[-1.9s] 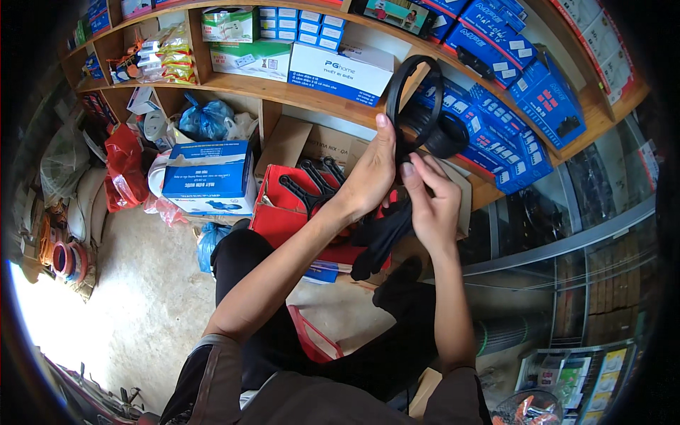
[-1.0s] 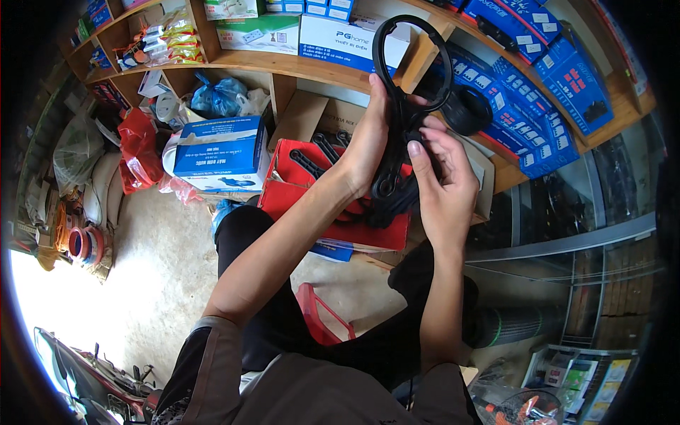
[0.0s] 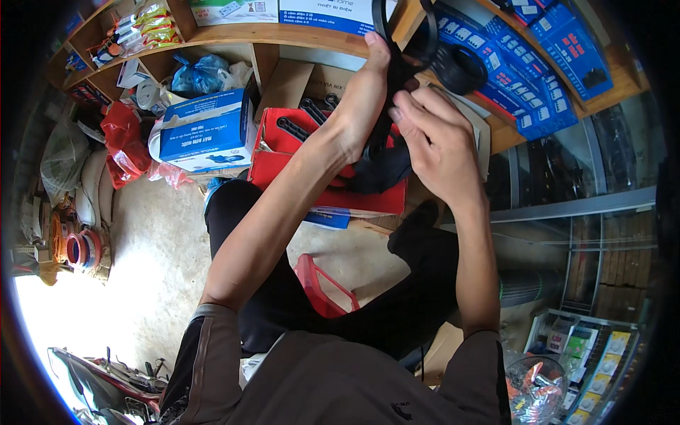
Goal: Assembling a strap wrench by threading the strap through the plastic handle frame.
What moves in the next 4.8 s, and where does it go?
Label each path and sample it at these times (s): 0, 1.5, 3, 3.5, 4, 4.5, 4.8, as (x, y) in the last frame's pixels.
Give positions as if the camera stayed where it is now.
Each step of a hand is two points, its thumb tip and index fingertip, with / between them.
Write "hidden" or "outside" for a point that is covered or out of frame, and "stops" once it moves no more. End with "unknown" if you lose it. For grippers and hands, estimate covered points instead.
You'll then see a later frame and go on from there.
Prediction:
black plastic ring wrench: (397, 72) (406, 86) (410, 73) (417, 95) (417, 103) (372, 47) (404, 71)
black cloth: (384, 170) (404, 160) (392, 170) (399, 177) (391, 186) (393, 197) (437, 168)
left hand: (378, 36)/(417, 68) (380, 40)/(415, 78) (358, 16)/(437, 51) (400, 42)/(409, 90) (404, 62)/(417, 99) (336, 14)/(405, 75) (454, 98)/(444, 100)
right hand: (397, 114)/(398, 101) (410, 115)/(409, 98) (415, 126)/(419, 112) (405, 136)/(405, 117) (406, 132)/(408, 122) (474, 111)/(455, 106) (468, 119)/(450, 116)

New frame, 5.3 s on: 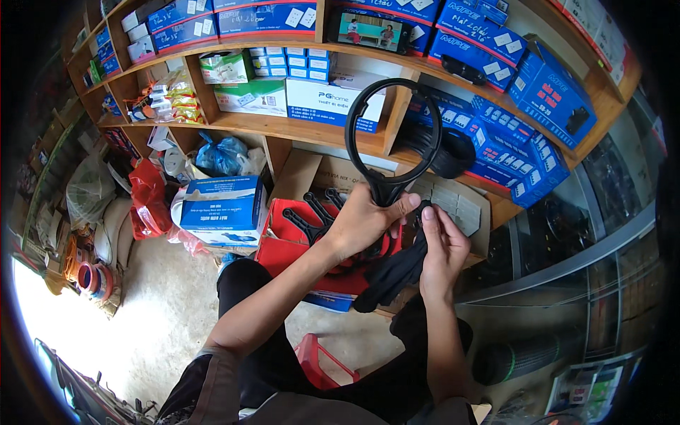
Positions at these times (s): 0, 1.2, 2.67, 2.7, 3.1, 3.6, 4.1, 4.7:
black plastic ring wrench: (386, 189) (373, 159) (388, 175) (391, 178) (386, 177) (376, 176) (369, 161) (366, 165)
black cloth: (397, 268) (385, 259) (358, 266) (364, 264) (379, 266) (390, 246) (368, 261) (357, 258)
left hand: (420, 197)/(406, 212) (352, 138)/(393, 146) (369, 149)/(406, 168) (372, 151)/(410, 170) (366, 146)/(414, 169) (406, 186)/(400, 202) (350, 131)/(396, 179) (334, 132)/(386, 162)
right hand: (427, 213)/(424, 203) (403, 222)/(403, 209) (380, 214)/(384, 205) (388, 209)/(395, 200) (400, 208)/(406, 195) (402, 210)/(417, 193) (399, 218)/(401, 195) (367, 202)/(370, 190)

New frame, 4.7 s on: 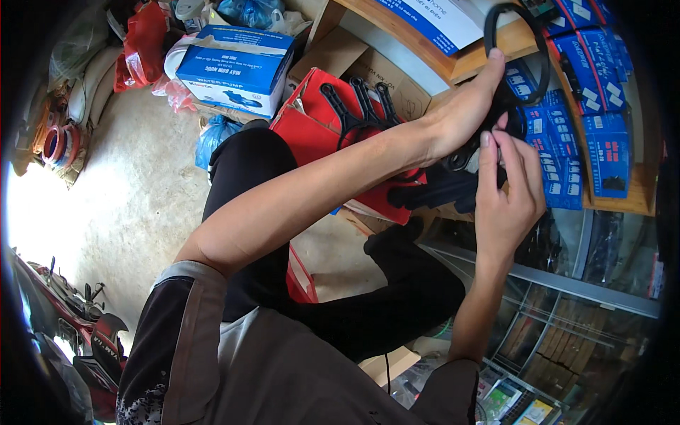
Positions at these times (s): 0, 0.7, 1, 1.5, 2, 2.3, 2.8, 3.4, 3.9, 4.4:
black plastic ring wrench: (499, 101) (499, 98) (499, 105) (494, 107) (491, 88) (485, 95) (491, 86) (482, 99) (485, 111) (502, 90)
black cloth: (443, 188) (436, 188) (435, 186) (427, 199) (426, 192) (420, 201) (432, 181) (421, 192) (428, 194) (477, 193)
left hand: (498, 51)/(511, 110) (490, 40)/(509, 106) (499, 51)/(516, 104) (495, 62)/(503, 104) (475, 46)/(493, 106) (467, 60)/(472, 112) (482, 53)/(465, 111) (483, 71)/(461, 127) (486, 73)/(464, 131) (479, 37)/(495, 119)
right hand: (487, 139)/(496, 129) (486, 146)/(498, 136) (479, 155)/(487, 148) (478, 152)/(477, 142) (479, 141)/(481, 138) (474, 149)/(477, 148) (471, 146)/(476, 141) (452, 153)/(458, 148) (461, 152)/(467, 151) (521, 178)/(513, 171)

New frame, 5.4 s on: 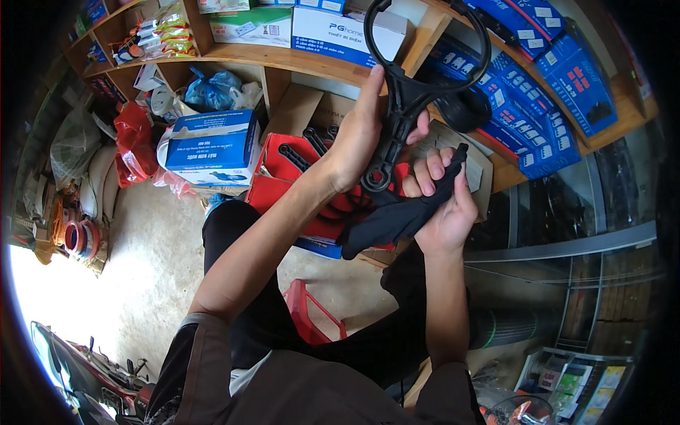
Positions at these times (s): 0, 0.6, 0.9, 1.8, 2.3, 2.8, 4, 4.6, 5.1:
black plastic ring wrench: (407, 96) (411, 107) (408, 114) (380, 94) (350, 86) (364, 95) (367, 117) (374, 117) (368, 109)
black cloth: (404, 216) (405, 201) (407, 208) (368, 217) (369, 213) (340, 209) (337, 221) (354, 229) (408, 197)
left hand: (373, 60)/(417, 128) (446, 149)/(440, 149) (444, 144)/(428, 154) (348, 56)/(402, 87) (318, 30)/(397, 47) (347, 52)/(387, 72) (351, 79)/(385, 101) (366, 87)/(390, 111) (324, 49)/(411, 83)
right hand: (470, 168)/(448, 165) (450, 157)/(436, 154) (453, 159)/(437, 162) (381, 176)/(383, 166) (397, 181)/(403, 171) (361, 168)/(367, 156) (363, 165)/(365, 157) (376, 164)/(378, 155) (424, 156)/(428, 143)

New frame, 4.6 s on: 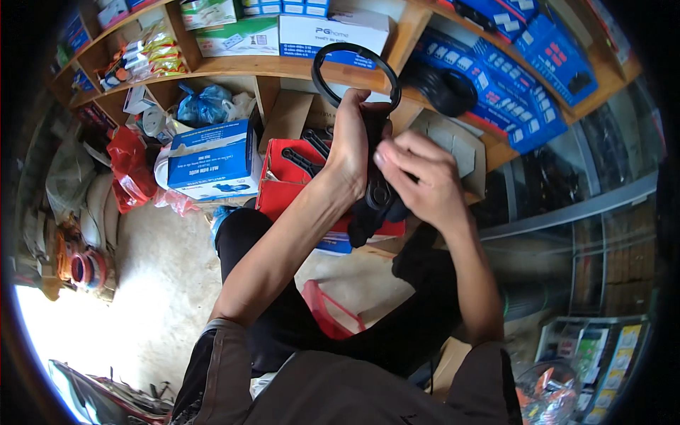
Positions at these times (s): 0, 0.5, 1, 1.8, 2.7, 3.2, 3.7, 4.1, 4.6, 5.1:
black plastic ring wrench: (373, 115) (369, 108) (373, 108) (342, 94) (348, 97) (396, 124) (373, 107) (374, 107) (400, 105) (399, 100)
black cloth: (370, 218) (414, 182) (369, 207) (361, 208) (370, 231) (407, 186) (377, 219) (381, 209) (414, 166) (363, 199)
left hand: (362, 88)/(387, 108) (324, 57)/(404, 81) (337, 57)/(390, 91) (336, 64)/(348, 69) (363, 66)/(388, 73) (436, 128)/(426, 138) (377, 75)/(393, 98) (383, 73)/(397, 95) (385, 58)/(429, 91) (378, 64)/(420, 99)
right hand: (382, 157)/(383, 149) (424, 145)/(426, 133) (379, 163)/(388, 149) (365, 168)/(373, 155) (410, 178)/(407, 163) (430, 153)/(436, 137) (402, 171)/(404, 159) (399, 168)/(404, 157) (416, 117)/(419, 108) (396, 124)/(401, 117)

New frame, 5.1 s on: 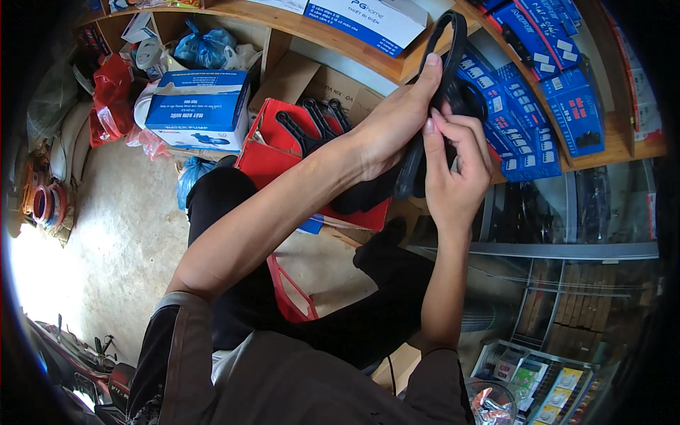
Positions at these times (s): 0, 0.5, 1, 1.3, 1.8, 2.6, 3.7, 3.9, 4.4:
black plastic ring wrench: (439, 101) (432, 123) (416, 127) (413, 122) (421, 93) (413, 92) (400, 87) (409, 91) (395, 87)
black cloth: (372, 191) (375, 206) (366, 251) (395, 228) (367, 227) (410, 205) (364, 200) (363, 203) (357, 200)
left hand: (434, 58)/(458, 107) (443, 74)/(461, 110) (431, 93)/(428, 117) (430, 78)/(425, 103) (458, 96)/(437, 97) (433, 72)/(445, 87) (405, 33)/(433, 73) (419, 45)/(436, 88) (399, 43)/(408, 76)
right hand: (430, 124)/(437, 118) (422, 166)/(428, 165) (398, 225)/(403, 223) (439, 191)/(445, 184) (445, 169)/(442, 153) (453, 166)/(453, 156) (392, 171)/(397, 155) (390, 172)/(395, 154) (380, 166)/(387, 158)

